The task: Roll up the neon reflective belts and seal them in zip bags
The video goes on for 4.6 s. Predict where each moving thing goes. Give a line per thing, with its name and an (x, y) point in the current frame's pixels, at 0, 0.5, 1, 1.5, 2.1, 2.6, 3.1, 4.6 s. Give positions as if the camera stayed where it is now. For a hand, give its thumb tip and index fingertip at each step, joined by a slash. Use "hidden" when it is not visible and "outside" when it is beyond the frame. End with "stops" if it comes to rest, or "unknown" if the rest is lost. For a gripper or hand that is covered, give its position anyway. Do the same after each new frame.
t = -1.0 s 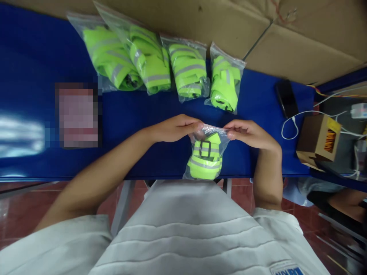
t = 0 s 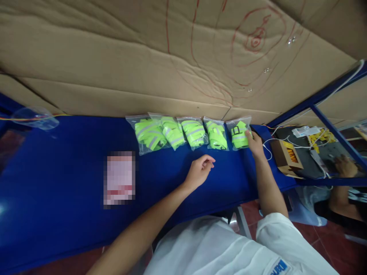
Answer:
clear zip bag: (216, 134) (216, 134) (220, 135) (211, 163) (216, 158) (213, 157) (212, 153) (214, 154)
neon reflective belt: (217, 136) (217, 136) (219, 137) (208, 166) (213, 158) (214, 156) (213, 152) (215, 151)
left hand: (212, 162)/(215, 163) (210, 157)/(210, 160) (210, 150)/(206, 149) (215, 170)/(208, 158) (214, 176)/(213, 175) (215, 175)/(215, 175) (209, 168)/(208, 178) (210, 172)/(206, 182)
right hand: (246, 131)/(246, 132) (241, 132)/(240, 126) (220, 148)/(220, 138) (225, 161)/(224, 149) (227, 163)/(229, 162) (215, 179)/(214, 178) (212, 173)/(209, 169) (219, 165)/(219, 168)

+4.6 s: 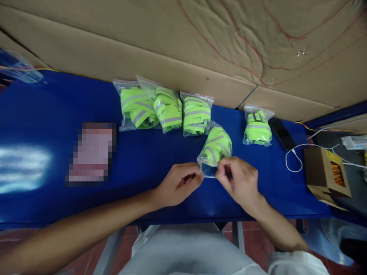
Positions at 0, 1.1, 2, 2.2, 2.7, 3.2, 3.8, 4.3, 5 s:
clear zip bag: (215, 150) (216, 147) (212, 152) (214, 152) (215, 161) (216, 151) (210, 147) (169, 107) (210, 148)
neon reflective belt: (217, 146) (214, 148) (210, 152) (212, 151) (213, 158) (225, 149) (235, 145) (215, 146) (214, 151)
left hand: (204, 173)/(195, 186) (199, 152)/(192, 141) (200, 161)/(192, 142) (201, 162)/(195, 142) (202, 169)/(199, 148) (196, 154)/(191, 144) (187, 143)/(183, 139) (139, 106)/(131, 111) (189, 157)/(187, 140)
right hand: (219, 167)/(219, 170) (247, 146)/(245, 141) (226, 157)/(225, 152) (223, 160)/(224, 147) (216, 170)/(215, 150) (233, 158)/(232, 145) (245, 152)/(246, 146) (228, 149)/(225, 144) (226, 171)/(231, 141)

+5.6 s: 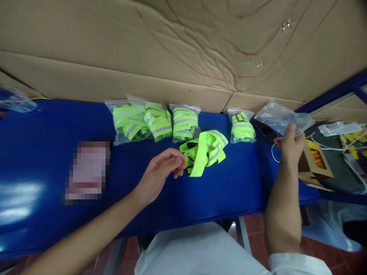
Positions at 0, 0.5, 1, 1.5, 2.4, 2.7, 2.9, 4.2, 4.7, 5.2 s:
clear zip bag: (242, 126) (242, 126) (230, 124) (193, 153) (207, 151) (225, 159) (215, 156) (206, 158) (203, 145) (144, 104)
neon reflective belt: (242, 128) (242, 128) (230, 130) (196, 151) (205, 147) (216, 157) (210, 157) (208, 157) (226, 144) (262, 118)
clear zip bag: (247, 136) (272, 130) stops
left hand: (183, 158)/(184, 162) (184, 159)/(184, 161) (172, 152)/(190, 155) (172, 149)/(176, 155) (198, 179)/(190, 183) (195, 177)/(187, 155) (191, 169)/(188, 150) (188, 165)/(186, 174) (174, 149)/(181, 147) (130, 121)/(135, 122)

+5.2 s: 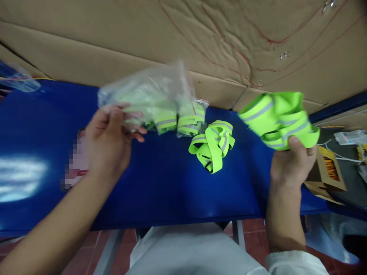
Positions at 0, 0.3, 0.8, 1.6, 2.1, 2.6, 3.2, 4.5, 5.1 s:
clear zip bag: (149, 93) (186, 117) (226, 152) (291, 132) stops
neon reflective belt: (280, 121) (236, 123) (228, 116) stops
neon reflective belt: (212, 144) (212, 144) (212, 144) (212, 144) (218, 142) (221, 135) stops
clear zip bag: (192, 118) (192, 118) (192, 118) (192, 118) (185, 138) (190, 149) (194, 158) (195, 155) (203, 174)
neon reflective belt: (191, 119) (191, 119) (191, 119) (191, 119) (186, 136) (189, 147) (192, 155) (193, 148) (195, 169)
left hand: (132, 111)/(138, 113) (156, 124)/(163, 127) (194, 164)/(199, 158) (182, 147)/(181, 138) (158, 157)/(165, 139) unknown
right hand: (282, 138)/(295, 131) (247, 138)/(248, 133) (234, 163)/(238, 140) (233, 149)/(230, 145) (212, 168)/(206, 159) (199, 182)/(191, 169) (215, 158)/(216, 163) (215, 173)/(220, 178) (225, 168)/(228, 173)

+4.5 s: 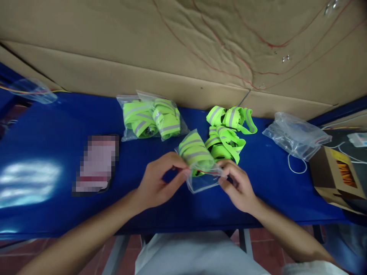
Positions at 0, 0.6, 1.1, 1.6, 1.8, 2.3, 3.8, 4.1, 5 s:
clear zip bag: (198, 160) (207, 179) (205, 176) (200, 178) (203, 181) (204, 170) (302, 129) (296, 132) (296, 132)
neon reflective belt: (196, 153) (198, 174) (200, 174) (199, 177) (201, 180) (213, 169) (238, 153) stops
left hand: (188, 172)/(187, 170) (195, 181)/(201, 154) (194, 175)/(201, 159) (196, 180)/(205, 165) (196, 183)/(208, 168) (183, 165)/(196, 151) (195, 178)/(205, 166) (196, 180)/(208, 169) (156, 132)/(158, 126)
right hand: (218, 178)/(224, 183) (229, 173)/(233, 178) (212, 179)/(216, 174) (207, 187)/(206, 173) (208, 186)/(209, 181) (228, 177)/(232, 170) (319, 142)/(335, 126) (307, 132)/(334, 116) (246, 156)/(241, 144)

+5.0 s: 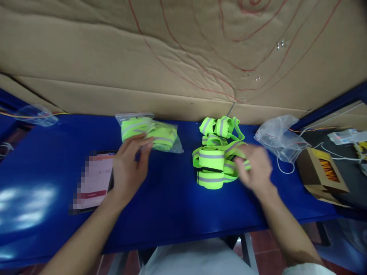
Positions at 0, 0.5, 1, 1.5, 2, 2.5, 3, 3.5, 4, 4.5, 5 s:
zip bag with neon belt: (161, 137) (197, 173) (188, 175) (183, 175) (181, 185) (168, 175) (170, 177) (171, 175) (169, 174) (175, 174) (180, 173)
left hand: (153, 146)/(154, 140) (170, 159)/(167, 162) (163, 159)/(165, 161) unknown
right hand: (235, 161)/(229, 150) (220, 173)/(218, 178) (214, 172)/(210, 176) (208, 184)/(206, 183) (203, 194)/(211, 193) (198, 198)/(199, 200) (197, 188)/(197, 186) (195, 187)/(199, 191) (194, 190)/(196, 192) (196, 190)/(200, 193) (201, 192)/(206, 197)

